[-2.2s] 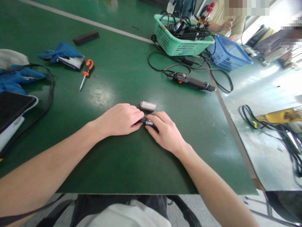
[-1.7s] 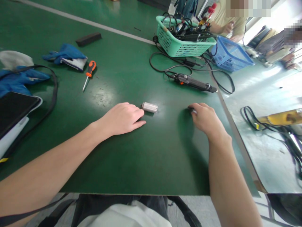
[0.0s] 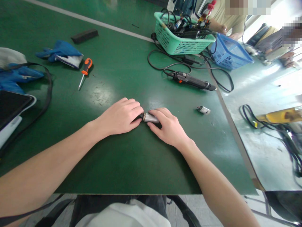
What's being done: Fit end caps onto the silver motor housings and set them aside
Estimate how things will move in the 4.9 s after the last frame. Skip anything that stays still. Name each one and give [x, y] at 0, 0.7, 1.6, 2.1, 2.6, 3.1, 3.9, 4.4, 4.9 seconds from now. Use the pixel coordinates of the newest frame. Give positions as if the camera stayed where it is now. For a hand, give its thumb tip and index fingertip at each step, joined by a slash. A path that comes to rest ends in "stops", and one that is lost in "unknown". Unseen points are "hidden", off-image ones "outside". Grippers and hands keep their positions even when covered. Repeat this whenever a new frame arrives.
long silver cylindrical motor housing: [151, 118] [151, 119] [151, 119] [150, 119] [151, 119] [151, 119] [151, 119] [150, 119] [162, 102]
right hand: [150, 123]/[147, 114] [149, 123]/[145, 116] [149, 123]/[145, 115] [149, 123]/[146, 115] [150, 123]/[146, 116] [150, 123]/[146, 116] [150, 123]/[146, 116] [150, 123]/[143, 116] [169, 105]/[158, 101]

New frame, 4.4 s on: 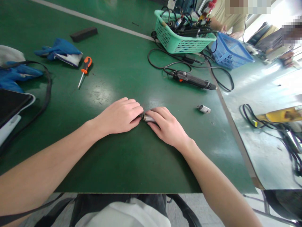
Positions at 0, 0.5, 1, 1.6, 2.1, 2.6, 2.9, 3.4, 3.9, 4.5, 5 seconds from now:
short silver motor with black end cap: [204, 109] [204, 109] [204, 109] [156, 112] [136, 113] [143, 117] [146, 122] stops
long silver cylindrical motor housing: [150, 118] [162, 100] [200, 101] [158, 102] [140, 103] [145, 105] stops
left hand: [140, 117]/[137, 117] [142, 119]/[137, 115] [139, 116]/[136, 116] [137, 111]/[135, 112] [131, 103]/[132, 104] [132, 107]/[138, 105] [132, 107]/[138, 104] [140, 119]/[140, 115] [140, 123]/[136, 123] [140, 122]/[137, 122] [140, 122]/[138, 121]
right hand: [150, 122]/[144, 115] [169, 104]/[159, 100] [201, 102]/[197, 98] [160, 105]/[154, 100] [142, 110]/[135, 99] [149, 120]/[145, 116] [150, 126]/[145, 122] [151, 126]/[146, 122] [145, 127]/[143, 121] stops

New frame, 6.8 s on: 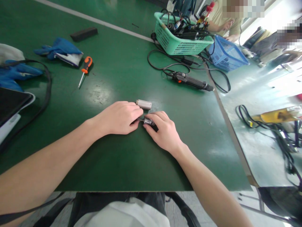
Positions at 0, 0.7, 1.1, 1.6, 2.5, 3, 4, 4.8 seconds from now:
short silver motor with black end cap: [148, 122] [149, 121] [149, 121] [149, 121] [175, 109] [203, 109] stops
long silver cylindrical motor housing: [144, 104] [144, 104] [144, 104] [144, 104] [144, 104] [144, 104] [146, 113] [150, 120]
left hand: [138, 120]/[136, 120] [138, 120]/[136, 121] [139, 120]/[136, 121] [140, 121]/[137, 120] [142, 121]/[136, 118] [140, 116]/[136, 116] [133, 111]/[135, 108] [142, 119]/[137, 119]
right hand: [146, 124]/[143, 119] [148, 124]/[145, 117] [147, 124]/[144, 118] [147, 124]/[145, 119] [177, 112]/[169, 106] [201, 109]/[197, 104] [143, 117]/[141, 113] [148, 123]/[144, 117]

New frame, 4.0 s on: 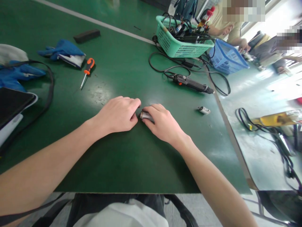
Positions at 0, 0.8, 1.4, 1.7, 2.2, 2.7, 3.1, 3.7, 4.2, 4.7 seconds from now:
long silver cylindrical motor housing: [147, 115] [151, 122] stops
left hand: [134, 113]/[136, 110] [143, 121]/[138, 121] [141, 120]/[138, 121] [141, 120]/[138, 121] [140, 120]/[137, 121] [140, 120]/[137, 121] [138, 120]/[136, 120] [139, 120]/[136, 121] [140, 120]/[136, 121] [142, 121]/[135, 121]
right hand: [144, 119]/[142, 115] [149, 125]/[145, 119] stops

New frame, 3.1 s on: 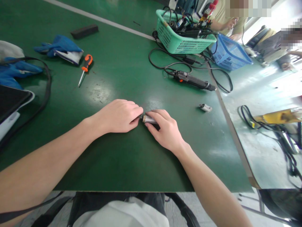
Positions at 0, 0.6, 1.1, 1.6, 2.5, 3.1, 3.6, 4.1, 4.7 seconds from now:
short silver motor with black end cap: [206, 108] [206, 108] [206, 108] [206, 108] [204, 108] [203, 108] [186, 108] [149, 106] [156, 119]
long silver cylindrical motor housing: [150, 119] [150, 119] [150, 119] [148, 120] [198, 111] [202, 110] [155, 107] [146, 111] [145, 104]
left hand: [137, 117]/[135, 118] [138, 117]/[135, 119] [139, 118]/[135, 119] [141, 119]/[134, 118] [140, 121]/[133, 118] [138, 120]/[133, 118] [135, 112]/[133, 112] [138, 112]/[140, 107] [138, 107]/[138, 104]
right hand: [148, 123]/[145, 115] [148, 123]/[145, 115] [148, 123]/[144, 115] [149, 124]/[141, 116] [196, 113]/[191, 107] [199, 115]/[201, 104] [155, 112]/[153, 100] [156, 111]/[149, 104] [159, 122]/[149, 116]

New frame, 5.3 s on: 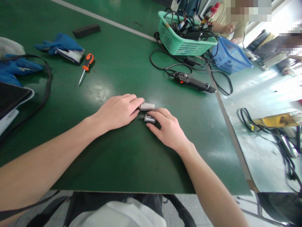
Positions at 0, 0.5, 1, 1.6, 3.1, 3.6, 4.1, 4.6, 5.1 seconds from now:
short silver motor with black end cap: [150, 119] [150, 120] [150, 121] [150, 121] [150, 122] [151, 122] [151, 122] [151, 120] [198, 113]
left hand: [137, 109]/[141, 104] [138, 119]/[137, 118] [140, 120]/[137, 120] [141, 121]/[138, 121] stops
right hand: [150, 124]/[146, 116] [150, 124]/[145, 119] [150, 124]/[145, 120] [146, 125]/[144, 119] [148, 125]/[145, 120] [149, 125]/[147, 120] [149, 125]/[146, 120] [150, 127]/[141, 125] [197, 115]/[191, 111]

